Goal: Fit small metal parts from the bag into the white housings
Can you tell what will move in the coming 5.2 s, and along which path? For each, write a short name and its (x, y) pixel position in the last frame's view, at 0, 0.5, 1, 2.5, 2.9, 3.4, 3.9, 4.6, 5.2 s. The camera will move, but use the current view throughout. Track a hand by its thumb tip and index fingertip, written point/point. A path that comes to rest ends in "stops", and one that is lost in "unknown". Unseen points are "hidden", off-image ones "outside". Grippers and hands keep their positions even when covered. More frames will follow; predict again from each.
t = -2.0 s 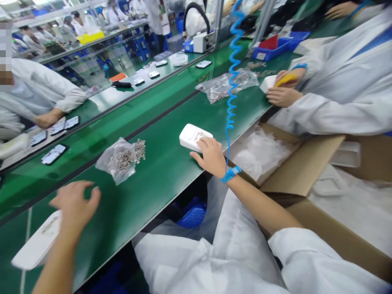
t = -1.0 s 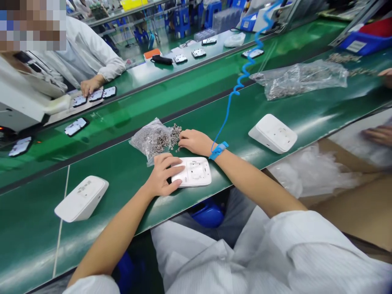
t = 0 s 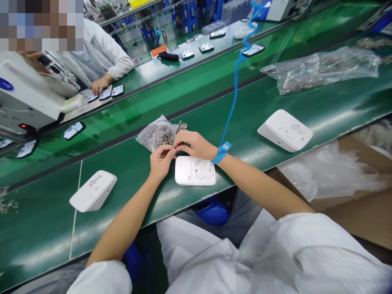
left hand: (177, 149)/(175, 149) (177, 150)/(173, 150) (176, 149)/(173, 149) (194, 161)/(190, 159) (194, 161)/(190, 158) (189, 158)/(189, 160) (191, 158)/(186, 163) (191, 147)/(193, 151) (192, 152)/(194, 154)
right hand: (177, 147)/(175, 150) (179, 150)/(177, 149) (179, 148)/(176, 147) (203, 165)/(199, 166) (203, 166)/(198, 168) (204, 164)/(200, 160) (195, 140)/(191, 138) (204, 162)/(201, 165) (203, 163)/(202, 166)

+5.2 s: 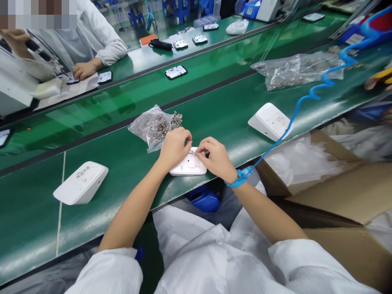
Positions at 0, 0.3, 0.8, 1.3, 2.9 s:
left hand: (188, 141)/(190, 143) (194, 150)/(192, 149) (194, 152)/(191, 151) (193, 152)/(191, 151) (193, 155)/(192, 151)

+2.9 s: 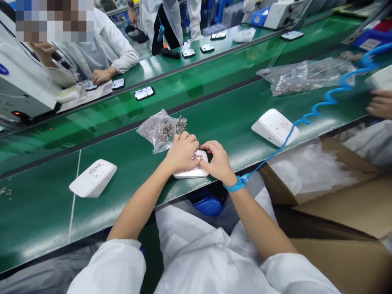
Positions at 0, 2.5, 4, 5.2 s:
white plastic housing: (190, 165) (65, 201) stops
white plastic housing: (275, 127) (229, 144) (193, 161) (193, 159)
left hand: (195, 157)/(195, 154) (137, 150)/(137, 147) (179, 172)/(184, 165) (171, 141)/(170, 140)
right hand: (202, 159)/(200, 150) (226, 146)/(226, 138) (185, 130)/(181, 133) (172, 140)/(168, 140)

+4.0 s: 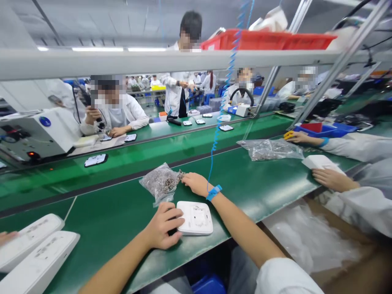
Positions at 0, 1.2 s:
left hand: (179, 230)/(185, 222) (175, 194)/(174, 193)
right hand: (186, 183)/(182, 185) (175, 195)/(172, 194)

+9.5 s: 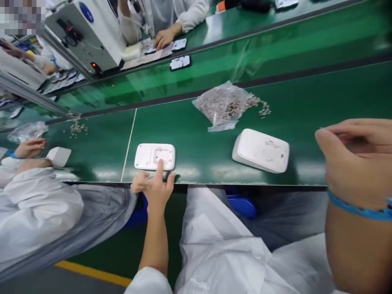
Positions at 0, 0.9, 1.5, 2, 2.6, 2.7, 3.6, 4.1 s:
white plastic housing: (155, 157) (175, 160) (175, 160) (180, 159) (180, 159) (181, 159) (177, 160) (163, 156)
left hand: (172, 171)/(158, 163) (209, 175)/(193, 162) (207, 175)/(192, 159) (182, 146)/(181, 148) (183, 149)/(179, 150) (183, 149)/(179, 150) (177, 153)/(177, 148) (162, 149)/(158, 149)
right hand: (318, 132)/(315, 128) (187, 150)/(188, 153) (188, 153)/(188, 153) (192, 154)/(187, 155) (192, 156)/(186, 157) (192, 156)/(187, 157) (189, 150)/(189, 148) (232, 181)/(228, 182)

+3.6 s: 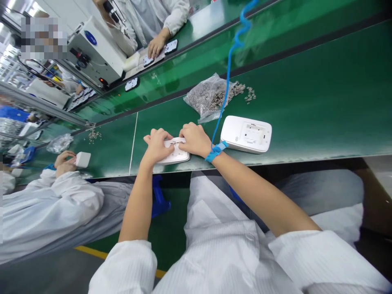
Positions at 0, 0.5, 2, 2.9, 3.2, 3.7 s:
white plastic housing: (171, 152) (161, 150) (148, 145) stops
left hand: (171, 146)/(171, 142) (159, 144)/(156, 144) (243, 109)/(244, 111) (247, 124)/(244, 121) stops
right hand: (181, 142)/(181, 140) (210, 163)/(206, 163) (262, 122)/(259, 124) (256, 126)/(252, 127) (256, 126)/(248, 130) (256, 127)/(251, 115)

